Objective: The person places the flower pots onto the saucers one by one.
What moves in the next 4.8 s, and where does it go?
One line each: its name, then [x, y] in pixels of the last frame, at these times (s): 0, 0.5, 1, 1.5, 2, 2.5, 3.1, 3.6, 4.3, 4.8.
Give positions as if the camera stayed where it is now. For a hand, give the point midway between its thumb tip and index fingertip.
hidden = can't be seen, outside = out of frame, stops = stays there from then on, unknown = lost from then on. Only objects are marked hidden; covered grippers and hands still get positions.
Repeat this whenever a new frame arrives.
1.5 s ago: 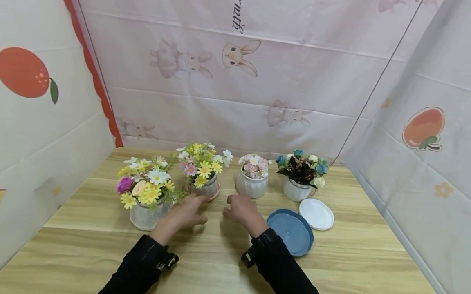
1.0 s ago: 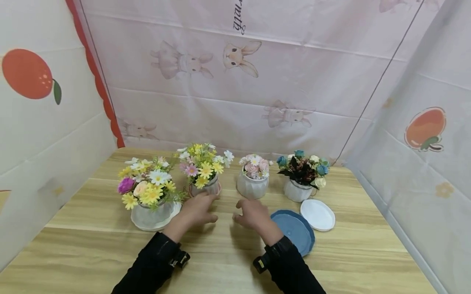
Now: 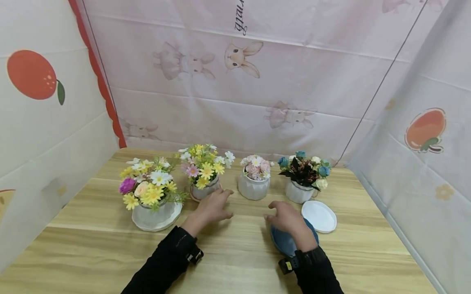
blue saucer: [288, 237] [288, 237] [288, 237] [288, 237] [288, 237] [288, 237] [295, 236] [295, 226] [290, 220] [268, 220]
left hand: [230, 203] [236, 195] [240, 186] [243, 180] [247, 176] [248, 174] unknown
right hand: [264, 212] [280, 212] [300, 218] [310, 225] [311, 229] [312, 232] [312, 236] [314, 228] [307, 223] [285, 218]

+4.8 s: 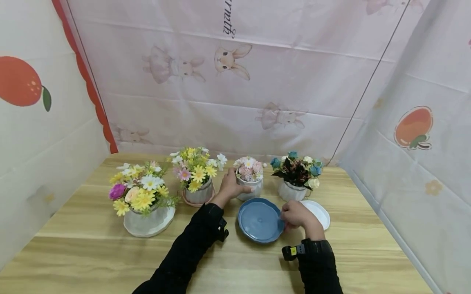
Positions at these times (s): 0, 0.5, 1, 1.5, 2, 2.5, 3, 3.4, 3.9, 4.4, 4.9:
blue saucer: [261, 220] [251, 220] [245, 219] [246, 219] [246, 220] [246, 220] [246, 221] [246, 221] stops
white pot with pink flowers: [249, 180] [249, 180] [249, 180] [249, 178] [248, 178] [246, 175] [248, 178] [246, 184] [249, 194] [250, 205] [251, 209]
left hand: [241, 179] [241, 178] [243, 177] [243, 176] [243, 176] [239, 170] [241, 173] [240, 179] [242, 190] [243, 201] [244, 207]
right hand: [279, 218] [269, 219] [262, 218] stops

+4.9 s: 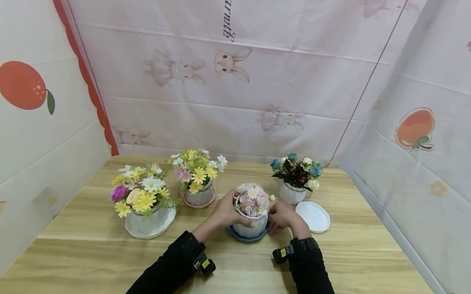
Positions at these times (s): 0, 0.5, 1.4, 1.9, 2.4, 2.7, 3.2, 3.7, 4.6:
blue saucer: [247, 225] [248, 224] [246, 207] [243, 198] stops
white pot with pink flowers: [251, 210] [251, 211] [247, 194] [245, 184] stops
left hand: [245, 208] [244, 207] [242, 190] [240, 180] [240, 180] [240, 180] [239, 181] [232, 190] [239, 207]
right hand: [264, 219] [265, 219] [261, 204] [259, 195] [259, 194] [259, 195] [258, 201] [255, 205] [262, 212]

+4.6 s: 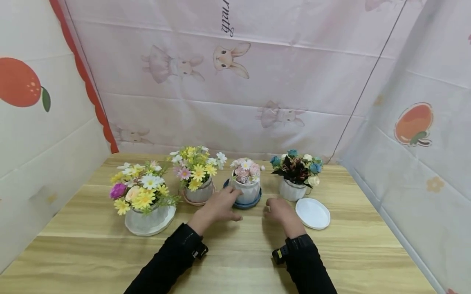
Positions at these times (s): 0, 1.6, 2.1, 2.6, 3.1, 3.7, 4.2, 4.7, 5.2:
left hand: [239, 204] [271, 197] [278, 189] [279, 178] [286, 176] [288, 178] [289, 180] stops
right hand: [262, 209] [305, 208] [320, 214] [325, 224] stops

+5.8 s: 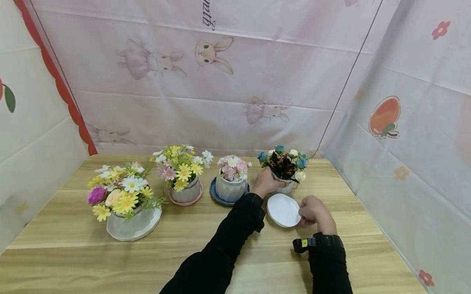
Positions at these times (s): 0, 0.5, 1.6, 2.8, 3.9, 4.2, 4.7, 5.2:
small white saucer: [284, 210] [276, 215] stops
white pot with blue and cream roses: [283, 171] [283, 171] [283, 172] [280, 177] [279, 195] stops
left hand: [276, 176] [277, 178] [278, 177] [272, 181] [270, 201] [270, 203] stops
right hand: [298, 215] [289, 215] stops

